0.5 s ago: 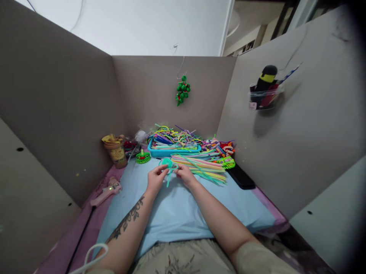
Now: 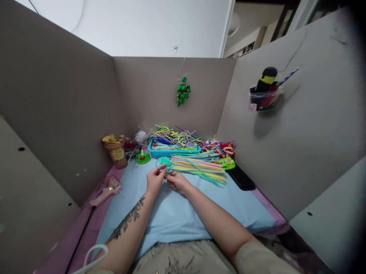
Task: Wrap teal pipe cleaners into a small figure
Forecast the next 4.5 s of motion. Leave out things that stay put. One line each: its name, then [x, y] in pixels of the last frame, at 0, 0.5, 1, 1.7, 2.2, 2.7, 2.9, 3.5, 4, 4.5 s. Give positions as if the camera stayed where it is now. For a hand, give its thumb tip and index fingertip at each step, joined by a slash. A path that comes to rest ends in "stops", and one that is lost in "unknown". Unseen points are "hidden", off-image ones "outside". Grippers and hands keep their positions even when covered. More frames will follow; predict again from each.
teal pipe cleaner coil: [165, 162] [164, 162] [167, 162] [168, 164] [169, 164] [158, 161] [153, 162] [164, 162] [169, 162] [166, 165]
left hand: [167, 169]/[166, 165] [165, 167]/[163, 164] [168, 170]/[166, 167] [170, 170]/[168, 168] [171, 171]/[169, 169] [161, 165]/[159, 163] [157, 165]/[154, 163] [165, 167]/[162, 165] [169, 169]/[167, 167] [169, 168]/[161, 168]
right hand: [165, 175]/[167, 178] [162, 199]/[163, 201] [171, 169]/[174, 170] [171, 168]/[172, 168] [173, 168]/[174, 172] [170, 172]/[169, 176] [179, 166]/[177, 170] [170, 171]/[170, 166] [172, 168]/[172, 170] [171, 168]/[173, 171]

